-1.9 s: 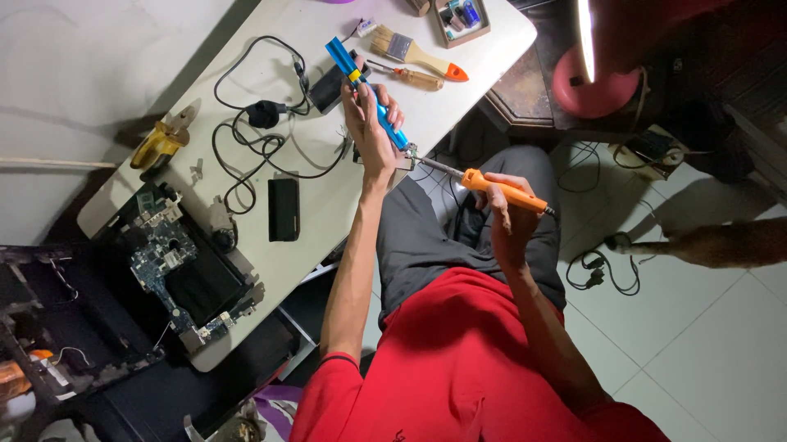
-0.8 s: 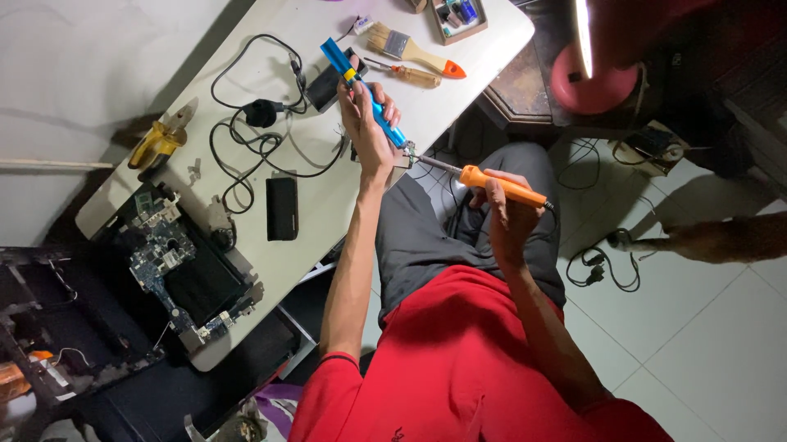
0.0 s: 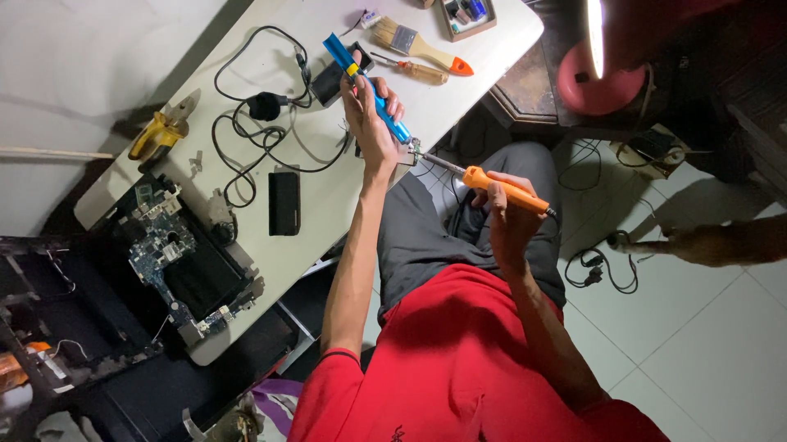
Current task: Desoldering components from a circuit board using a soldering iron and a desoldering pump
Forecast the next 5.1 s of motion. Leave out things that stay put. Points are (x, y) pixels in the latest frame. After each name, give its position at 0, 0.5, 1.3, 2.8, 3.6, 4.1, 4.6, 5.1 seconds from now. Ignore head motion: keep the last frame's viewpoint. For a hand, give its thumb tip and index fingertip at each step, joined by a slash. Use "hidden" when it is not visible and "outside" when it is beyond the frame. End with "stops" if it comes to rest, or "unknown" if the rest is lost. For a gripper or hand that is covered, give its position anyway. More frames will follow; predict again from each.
orange-handled soldering iron: (482, 180) (482, 181) (478, 184) (463, 197) stops
right hand: (492, 186)/(492, 175) (492, 187)/(491, 175) (486, 191)/(488, 180) (462, 202)/(471, 192) stops

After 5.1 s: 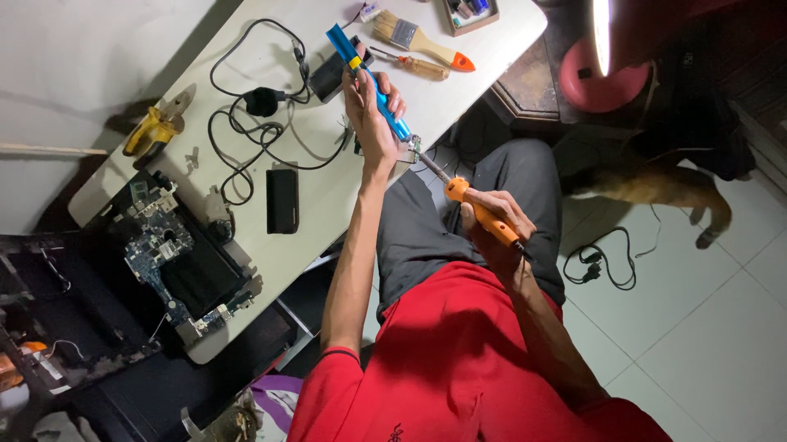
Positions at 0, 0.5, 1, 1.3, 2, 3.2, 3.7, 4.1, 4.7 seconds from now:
orange-handled soldering iron: (466, 195) (464, 196) (468, 188) (471, 186) (478, 181) (495, 164) (493, 166) stops
left hand: (363, 73)/(359, 46) (362, 76)/(360, 48) (362, 72)/(361, 45) (361, 73)/(359, 47) (342, 73)/(341, 49) (363, 73)/(355, 45) stops
right hand: (464, 203)/(472, 192) (463, 202)/(472, 191) (467, 194)/(475, 185) (468, 191)/(478, 180) (481, 192)/(487, 178) (509, 163)/(502, 160) (506, 165)/(500, 161) (507, 167)/(501, 163) (502, 171)/(499, 164)

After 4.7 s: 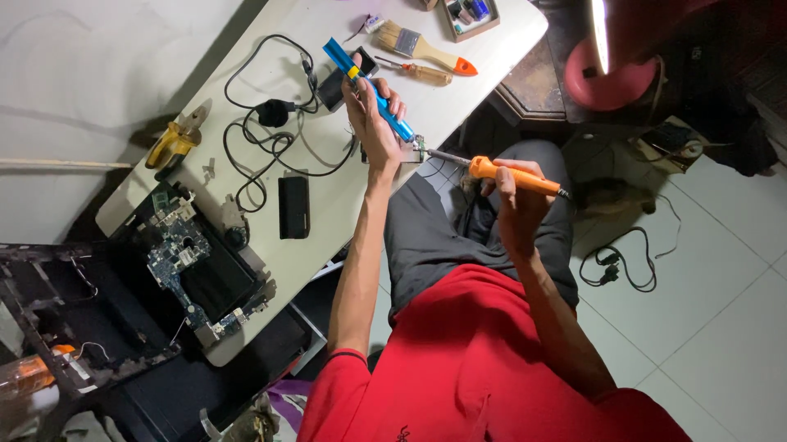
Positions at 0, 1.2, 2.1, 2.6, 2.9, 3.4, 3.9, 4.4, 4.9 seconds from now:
orange-handled soldering iron: (489, 171) (475, 186) (460, 197) (439, 208) (440, 206) (441, 204) (452, 199) (467, 192) (483, 186)
right hand: (502, 172)/(499, 165) (475, 192)/(483, 182) (458, 205)/(463, 192) (438, 228)/(431, 212) (435, 226)/(433, 208) (437, 228)/(433, 208) (444, 220)/(445, 202) (462, 207)/(464, 187) (486, 196)/(488, 183)

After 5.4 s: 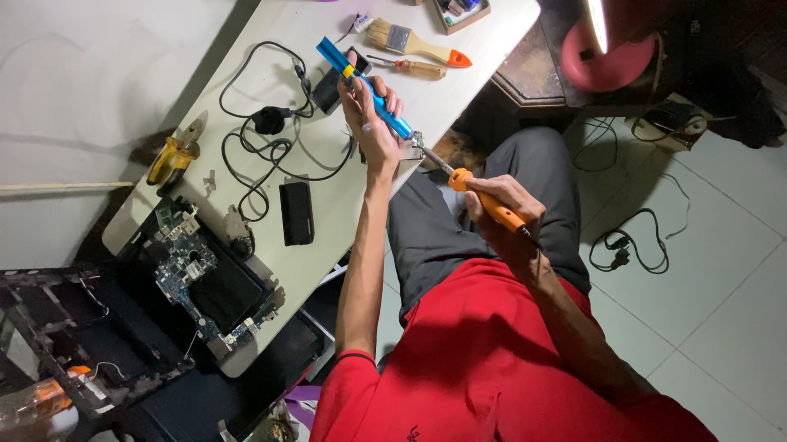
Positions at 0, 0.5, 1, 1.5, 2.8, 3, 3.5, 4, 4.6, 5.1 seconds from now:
orange-handled soldering iron: (469, 187) (466, 190) (461, 193) stops
right hand: (467, 196)/(469, 183) (464, 200)/(466, 187) (459, 205)/(459, 191) stops

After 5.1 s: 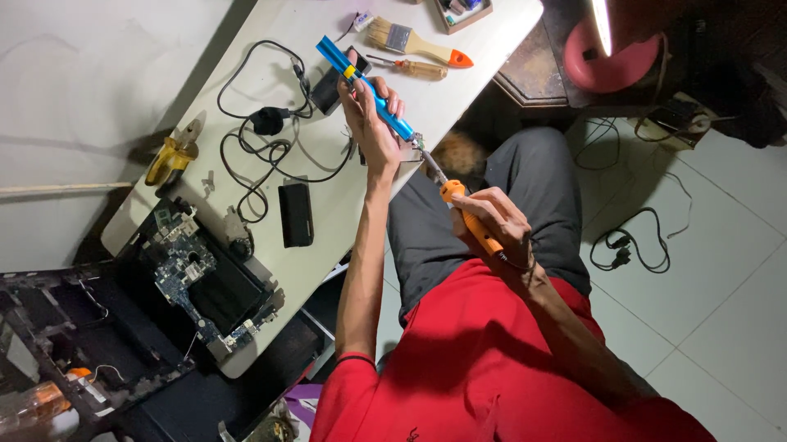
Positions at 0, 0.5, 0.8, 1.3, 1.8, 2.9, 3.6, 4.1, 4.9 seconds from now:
blue desoldering pump: (366, 90) (367, 90) (369, 91) (364, 93) (366, 92) (352, 109) (353, 138) (402, 98) (421, 88)
orange-handled soldering iron: (457, 199) (461, 196) (462, 196) (468, 193) (466, 193) (491, 191) (513, 187) (532, 181) (532, 177)
left hand: (359, 81)/(352, 51) (359, 83)/(352, 53) (362, 83)/(354, 52) (359, 88)/(346, 59) (363, 88)/(350, 58) (320, 102)/(346, 84) (283, 126)/(343, 156) (347, 78)/(393, 98) (355, 68)/(417, 93)
right hand: (457, 212)/(456, 198) (458, 210)/(459, 197) (459, 211)/(461, 198) (463, 204)/(467, 192) (463, 204)/(466, 193) (489, 201)/(489, 188) (513, 195)/(514, 186) (530, 194)/(540, 181) (532, 191)/(540, 180)

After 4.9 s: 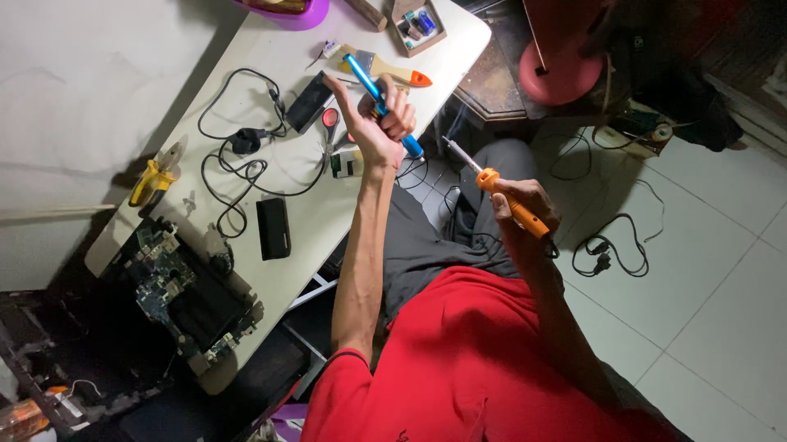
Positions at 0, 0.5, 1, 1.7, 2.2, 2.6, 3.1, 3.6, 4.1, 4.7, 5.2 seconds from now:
blue desoldering pump: (384, 107) (379, 115) (373, 120) (383, 105) (370, 115) (359, 98) (345, 96) (327, 103) (326, 111) stops
orange-handled soldering iron: (493, 185) (492, 187) (493, 187) (492, 181) (487, 184) (481, 184) (473, 181) (453, 185) (440, 189) stops
left hand: (321, 90)/(380, 111) (340, 84)/(377, 116) (344, 100)/(364, 104) (369, 91)/(384, 80) (321, 70)/(366, 133) (329, 77)/(362, 83) (302, 76)/(340, 74) (312, 95)/(315, 66) (321, 106)/(312, 80) (314, 104)/(322, 86) (313, 103)/(330, 96)
right hand: (494, 198)/(500, 187) (492, 200)/(497, 187) (493, 199)/(498, 186) (492, 189)/(495, 180) (490, 192)/(492, 182) (482, 189)/(484, 180) (476, 189)/(478, 179) (452, 199)/(459, 182) (441, 201)/(444, 188) (439, 196)/(443, 187) (434, 189)/(438, 179)

